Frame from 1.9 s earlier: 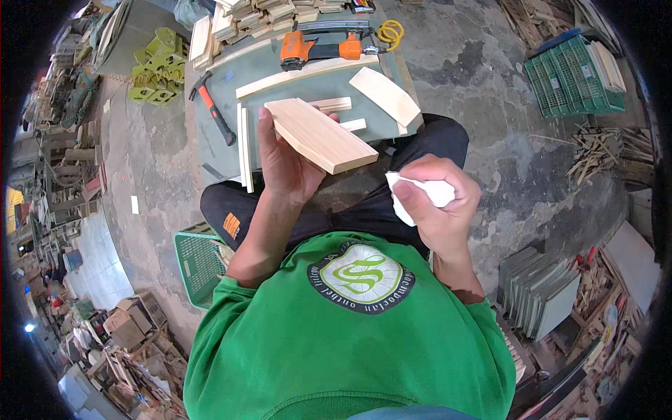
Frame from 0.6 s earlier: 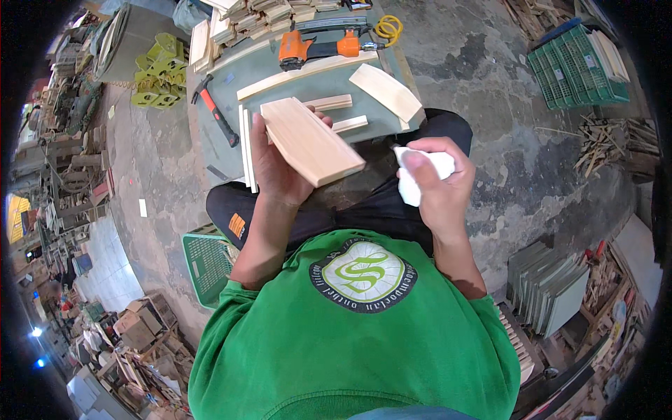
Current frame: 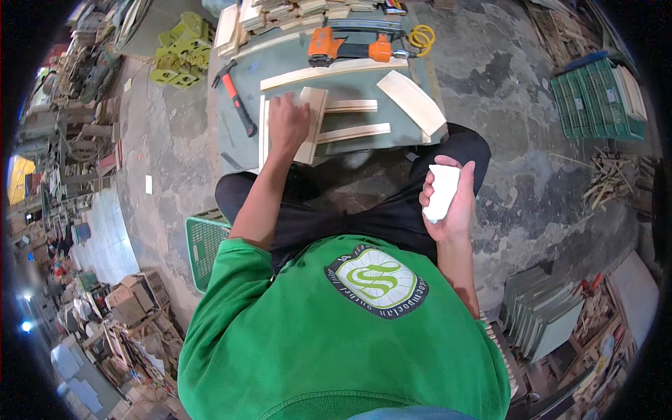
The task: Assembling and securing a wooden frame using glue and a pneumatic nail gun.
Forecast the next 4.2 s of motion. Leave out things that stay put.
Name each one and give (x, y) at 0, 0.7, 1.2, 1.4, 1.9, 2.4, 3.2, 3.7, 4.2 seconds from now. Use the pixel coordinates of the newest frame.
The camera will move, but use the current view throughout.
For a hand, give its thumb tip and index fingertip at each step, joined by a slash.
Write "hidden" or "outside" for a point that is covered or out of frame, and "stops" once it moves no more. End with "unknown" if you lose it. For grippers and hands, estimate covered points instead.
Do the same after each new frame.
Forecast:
white glue pouch: (441, 192) (471, 189) (427, 169) (448, 173) (442, 159) (462, 177) (441, 210) stops
wide arched wooden board: (412, 102) (430, 140) (398, 177) (401, 185) (396, 224) (412, 222) (404, 215) (406, 212) (396, 200)
left hand: (306, 105)/(295, 94) (416, 146)/(438, 116) (371, 155)/(404, 145) (368, 147)/(410, 145) (375, 164)/(425, 172) (391, 206)/(426, 198) (397, 259)/(414, 176) (396, 262)/(415, 171) (371, 261)/(399, 148)
right hand: (472, 164)/(442, 160) (492, 169)/(483, 166) (440, 147)/(434, 139) (477, 148)/(464, 136) (458, 144)/(466, 135) (486, 161)/(469, 151) (416, 202)/(425, 186) (420, 198)/(426, 190) (422, 197)/(428, 193)

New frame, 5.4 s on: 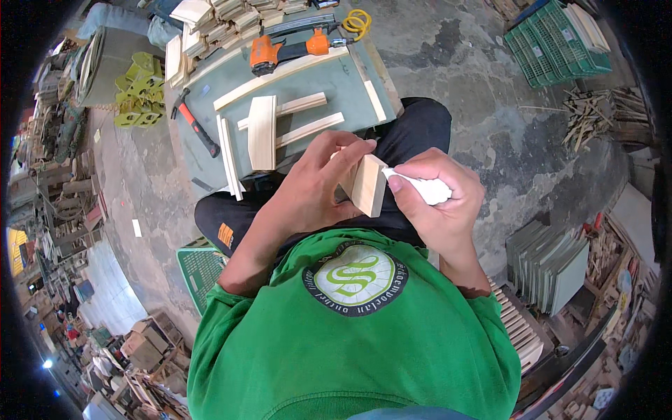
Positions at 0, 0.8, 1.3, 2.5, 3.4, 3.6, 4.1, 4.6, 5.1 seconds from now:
white glue pouch: (425, 189) (413, 194) (412, 160) (399, 191) (423, 181) (427, 187) (421, 169) (409, 168) (389, 161)
wide arched wooden board: (261, 132) (261, 132) (261, 132) (261, 132) (261, 132) (261, 132) (245, 117) (198, 150) (202, 149)
wide arched wooden board: (365, 185) (361, 175) (363, 183) (313, 154) (350, 91) (357, 87) stops
grooved wooden strip: (231, 157) (231, 157) (231, 157) (231, 157) (231, 157) (231, 157) (231, 157) (243, 133) (260, 104)
left hand: (357, 205)/(372, 144) (349, 199)/(366, 136) (356, 209)/(369, 145) (243, 137)/(307, 117) (340, 80)/(338, 85) (349, 74)/(342, 79) (277, 128)/(254, 107) (247, 129)/(232, 112) (270, 117)/(270, 115)
right hand: (394, 179)/(400, 172) (391, 185)/(394, 180) (390, 162)/(402, 138) (368, 183)/(374, 176) (435, 154)/(427, 151) (440, 160)/(431, 156) (432, 141)/(420, 139) (424, 130)/(395, 133) (398, 132)/(386, 123)

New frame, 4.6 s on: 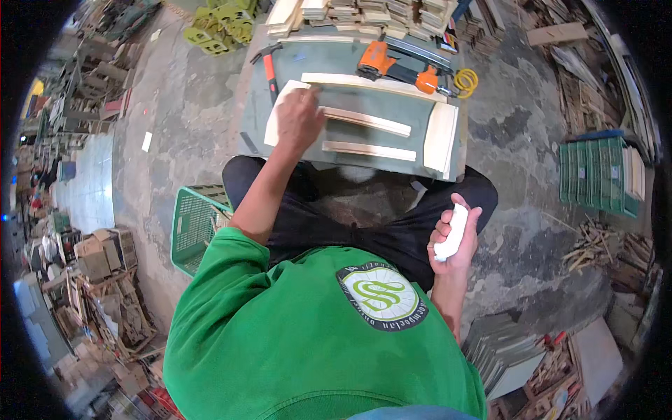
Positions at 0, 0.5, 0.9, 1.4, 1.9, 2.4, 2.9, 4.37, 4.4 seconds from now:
white glue pouch: (453, 233) (444, 222) (437, 197) (424, 207) (414, 214) (411, 221) (415, 226) (446, 202) (444, 201)
grooved wooden strip: (322, 119) (357, 105) (381, 186) (382, 197) (376, 184) (356, 157) (353, 151) (393, 177) (394, 181)
left hand: (322, 116)/(318, 93) (360, 123)/(358, 120) (379, 200)/(393, 178) (381, 215)/(393, 194) (379, 208)/(391, 181) (359, 184)/(378, 151) (343, 166)/(365, 135) (385, 163)/(401, 154) (390, 176)/(405, 164)
right hand: (480, 209)/(456, 199) (467, 204)/(456, 188) (425, 187)/(434, 175) (403, 201)/(420, 187) (396, 205)/(407, 196) (399, 211)/(402, 206) (403, 218)/(408, 214) (442, 190)/(444, 181) (438, 190)/(442, 181)

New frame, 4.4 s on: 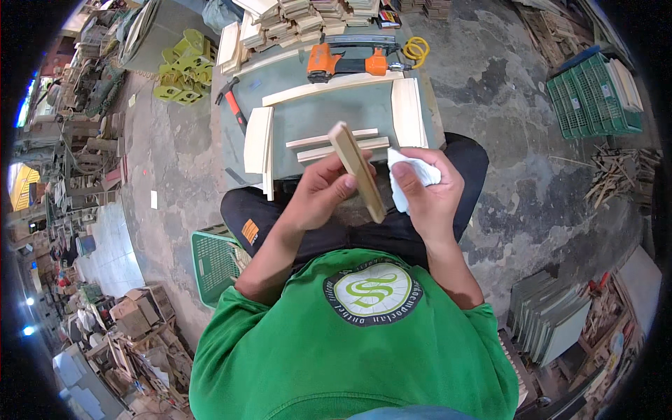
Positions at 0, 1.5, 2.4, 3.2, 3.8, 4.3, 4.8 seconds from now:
white glue pouch: (414, 174) (406, 209) (423, 189) (280, 69) stops
grooved wooden strip: (357, 171) (322, 150) (332, 138) stops
thin square plywood panel: hidden hidden hidden (239, 197) (262, 181) (224, 193) (166, 196)
left hand: (347, 169)/(362, 152) (314, 164)/(332, 124) (348, 111)/(352, 107) (242, 213)/(244, 211) (263, 202)/(257, 211) (229, 203)/(227, 207) (181, 240)/(175, 238)
right hand: (397, 166)/(402, 155) (388, 205)/(391, 200) (433, 177)/(423, 163) (295, 92)/(300, 86) (370, 198)/(374, 191) (358, 196)/(361, 187) (285, 192)/(280, 172)

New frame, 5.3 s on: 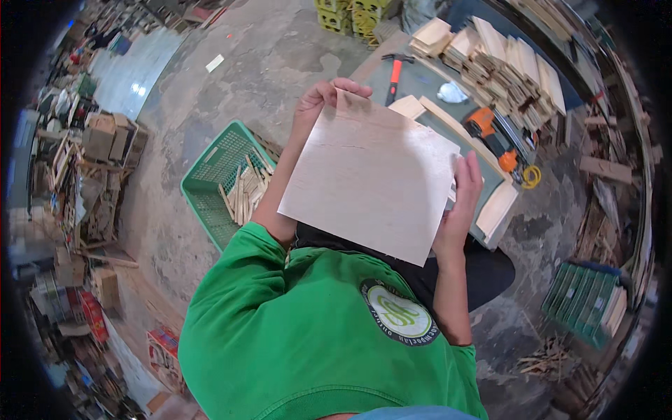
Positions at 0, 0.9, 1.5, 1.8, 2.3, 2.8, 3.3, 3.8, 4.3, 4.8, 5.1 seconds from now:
wide arched wooden board: (406, 107) (393, 107) (428, 168) (425, 173) (427, 180) (279, 148) (272, 143) (277, 139) (275, 138) (268, 138) (260, 136)
grooved wooden strip: (444, 175) (444, 175) (444, 175) (444, 175) (444, 175) (444, 175) (435, 165) (439, 168) (453, 169) stops
grooved wooden strip: (446, 192) (446, 192) (446, 192) (446, 192) (446, 192) (446, 192) (446, 192) (446, 192) (446, 192) (433, 181) (403, 132)
thin square plywood panel: (368, 176) (483, 239) (477, 219) (475, 221) (472, 222) (341, 152) (334, 137) (340, 133) (337, 130) (328, 128) (318, 123)
left hand: (336, 100)/(328, 105) (393, 120)/(386, 109) (420, 147)/(437, 158) (417, 153)/(431, 162) (426, 165)/(434, 163) (261, 133)/(284, 131) (253, 130)/(275, 124) (256, 125)/(277, 119) (255, 125)/(275, 119) (247, 127)/(269, 119) (239, 126)/(261, 118)
right hand: (438, 185)/(457, 159) (494, 276)/(501, 267) (498, 251)/(502, 239) (496, 252)/(499, 242) (489, 253)/(494, 242) (461, 211)/(463, 203) (452, 181)/(451, 175) (455, 190)/(456, 181) (461, 190)/(464, 179) (447, 203)/(449, 191) (408, 165)/(413, 155)

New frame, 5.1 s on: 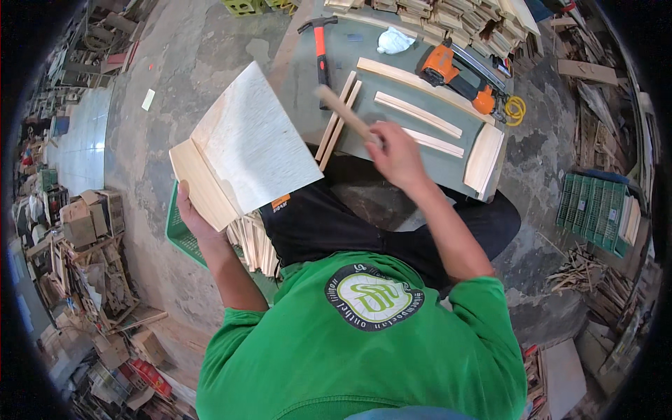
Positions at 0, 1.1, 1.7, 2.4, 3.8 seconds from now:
wide arched wooden board: (204, 185) (221, 171) (226, 170) (235, 166) (240, 173)
wide arched wooden board: (483, 157) (483, 157) (470, 173) (400, 126) (423, 147)
grooved wooden strip: (349, 118) hidden hidden (308, 84) (308, 84)
grooved wooden strip: (418, 113) (406, 108) (437, 99) stops
thin square plywood panel: (255, 140) (289, 134) (288, 134) (314, 147) (318, 160)
left hand: (180, 185)/(198, 162) (196, 168)/(219, 143) (200, 166)/(221, 142) (209, 170)/(233, 144) (219, 184)/(239, 155)
right hand: (370, 146)/(371, 132) (420, 117)/(420, 111) (457, 118)/(465, 108) (397, 151)/(424, 108) (455, 112)/(451, 106)

